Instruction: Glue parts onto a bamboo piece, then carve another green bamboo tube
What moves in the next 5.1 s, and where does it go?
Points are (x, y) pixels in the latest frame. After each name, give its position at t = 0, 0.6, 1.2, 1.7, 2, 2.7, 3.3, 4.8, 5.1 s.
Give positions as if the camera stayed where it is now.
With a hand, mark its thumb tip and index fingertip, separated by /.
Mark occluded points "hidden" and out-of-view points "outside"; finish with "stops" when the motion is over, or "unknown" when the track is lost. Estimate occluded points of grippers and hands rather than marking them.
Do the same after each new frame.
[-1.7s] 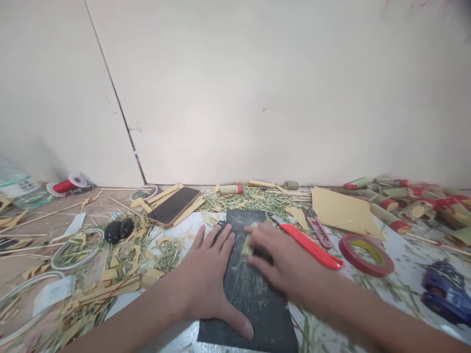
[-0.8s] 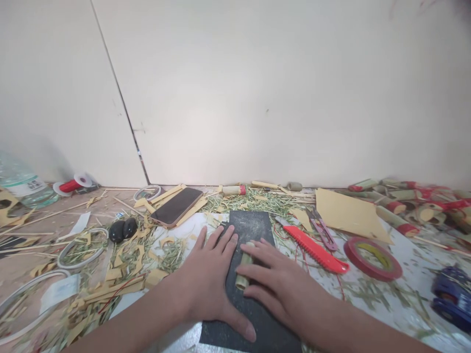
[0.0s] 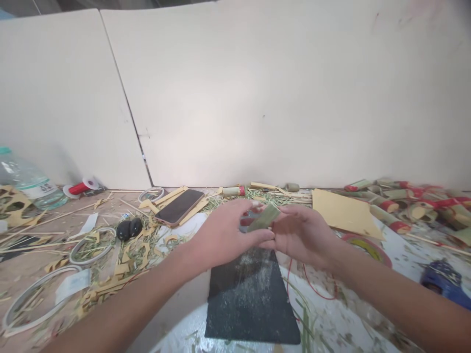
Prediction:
green bamboo tube: (263, 219) (244, 212) (235, 233) (236, 233) (238, 236) (241, 241) (242, 238) (244, 245) (243, 242)
red utility knife: (308, 245) (308, 245) (308, 215) (282, 242) (277, 250) (279, 243) (280, 264) (284, 246) (285, 244)
left hand: (275, 232)/(264, 215) (260, 200)/(256, 210) (244, 227)/(246, 220) (252, 239)/(250, 227) (258, 249)/(253, 235) (257, 271)/(249, 220) (259, 275)/(250, 226) (262, 282)/(251, 234) (262, 276)/(250, 230)
right hand: (274, 210)/(251, 216) (272, 201)/(269, 207) (294, 210)/(302, 219) (268, 240)/(271, 241) (263, 250)/(264, 247) (263, 240)/(272, 249) (262, 266)/(274, 272) (267, 244)/(283, 250) (268, 245)/(283, 251)

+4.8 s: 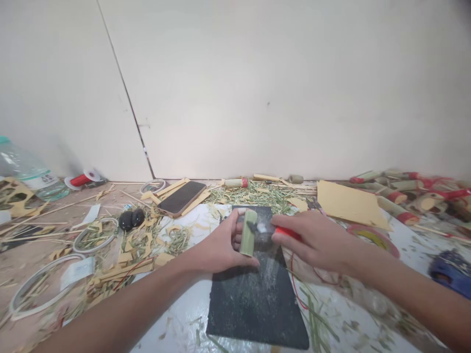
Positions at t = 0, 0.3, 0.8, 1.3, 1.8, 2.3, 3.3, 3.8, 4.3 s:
red utility knife: (290, 234) (291, 233) (284, 253) (290, 235) (285, 254) (289, 232) (293, 225) (286, 256) (294, 231)
right hand: (273, 232)/(289, 239) (274, 233)/(289, 240) (267, 257)/(282, 258) (273, 235)/(287, 240) (268, 259)/(284, 262) (272, 231)/(286, 235) (279, 224)/(291, 231) (268, 263)/(281, 264) (277, 233)/(291, 238)

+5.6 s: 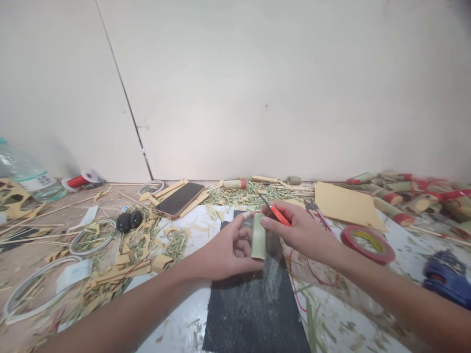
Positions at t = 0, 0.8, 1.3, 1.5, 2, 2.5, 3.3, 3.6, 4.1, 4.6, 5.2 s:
green bamboo tube: (258, 237) (248, 226) (257, 239) (249, 230) (248, 229) (247, 229) (247, 231) (248, 233) (247, 231) (251, 235) (250, 235)
red utility knife: (282, 218) (287, 251) (304, 204) (291, 231) (286, 255) (286, 250) (285, 257) (289, 240) (284, 257) (301, 215) (294, 220)
left hand: (268, 269)/(259, 215) (261, 254)/(253, 213) (265, 271)/(257, 217) (262, 259)/(256, 214) (258, 260)/(252, 211) (259, 263)/(259, 218) (262, 258)/(256, 213) (262, 266)/(257, 215) (262, 258)/(256, 215) (261, 265)/(257, 215) (263, 263)/(256, 216)
right hand: (260, 219)/(264, 221) (270, 250)/(273, 257) (286, 207)/(299, 219) (277, 226)/(291, 237) (268, 257)/(282, 261) (270, 250)/(284, 255) (268, 261)/(284, 264) (274, 238)/(289, 243) (267, 259)/(280, 262) (284, 215)/(297, 225) (281, 221)/(294, 227)

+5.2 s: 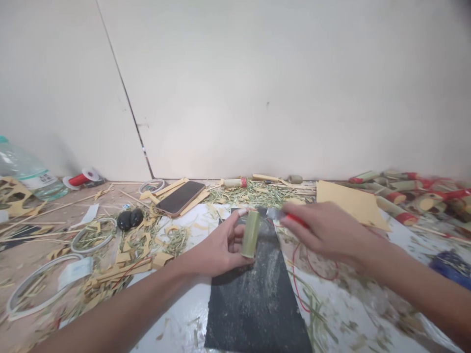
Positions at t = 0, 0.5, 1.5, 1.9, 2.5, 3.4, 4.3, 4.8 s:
red utility knife: (296, 220) (286, 251) (287, 245) (292, 239) (301, 221) (300, 219) (302, 220) (285, 250)
left hand: (264, 262)/(258, 215) (265, 258)/(256, 214) (266, 266)/(259, 222) (265, 260)/(260, 215) (265, 262)/(259, 218) (263, 267)/(258, 229) (262, 265)/(254, 224) (265, 264)/(256, 221)
right hand: (283, 220)/(296, 226) (268, 255)/(282, 259) (276, 238)/(290, 242) (278, 236)/(294, 243) (285, 220)/(300, 228) (286, 219)/(300, 227) (286, 220)/(302, 231) (273, 247)/(284, 249)

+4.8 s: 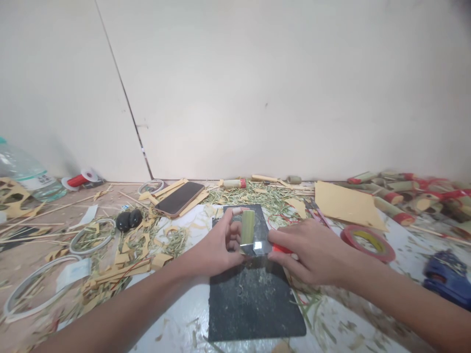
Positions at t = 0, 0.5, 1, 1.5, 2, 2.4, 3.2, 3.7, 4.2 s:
green bamboo tube: (248, 231) (249, 231) (254, 245) (256, 240) (250, 223) (247, 219) (245, 226) stops
red utility knife: (283, 250) (284, 252) (307, 202) (287, 219) (290, 213) (279, 238) (282, 241) (279, 247) (278, 244)
left hand: (263, 263)/(254, 221) (261, 259)/(254, 219) (266, 271)/(261, 228) (262, 265)/(263, 217) (256, 231)/(255, 235) (252, 232)/(250, 233) (258, 240)/(254, 233) (263, 243)/(258, 236) (262, 241)/(253, 234)
right hand: (271, 247)/(282, 249) (270, 251)/(284, 254) (291, 203)/(304, 212) (264, 221)/(267, 226) (268, 212)/(270, 218) (265, 236)/(276, 244) (264, 231)/(275, 250) (261, 239)/(279, 259) (261, 233)/(281, 254)

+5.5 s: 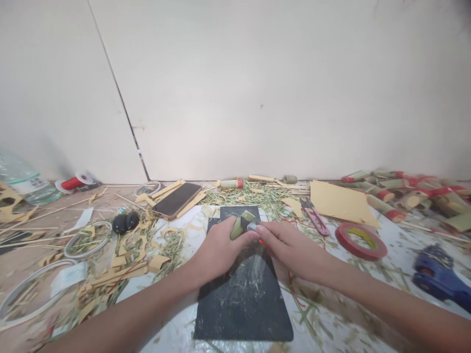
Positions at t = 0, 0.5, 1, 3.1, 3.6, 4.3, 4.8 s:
green bamboo tube: (242, 225) (244, 225) (243, 226) (243, 228) (243, 229) (251, 229) (257, 243)
red utility knife: (271, 238) (270, 245) (300, 204) (273, 240) (272, 241) (287, 230) (293, 234)
left hand: (255, 230)/(239, 240) (250, 233)/(244, 238) (249, 234)/(241, 239) (250, 237)/(245, 243) (251, 239)/(246, 243) (263, 259)/(266, 240) (264, 281)/(263, 216)
right hand: (259, 221)/(273, 242) (254, 234)/(268, 255) (283, 195)/(300, 214) (259, 222)/(277, 244) (260, 222)/(278, 243) (259, 219)/(261, 215) (263, 221)/(274, 233)

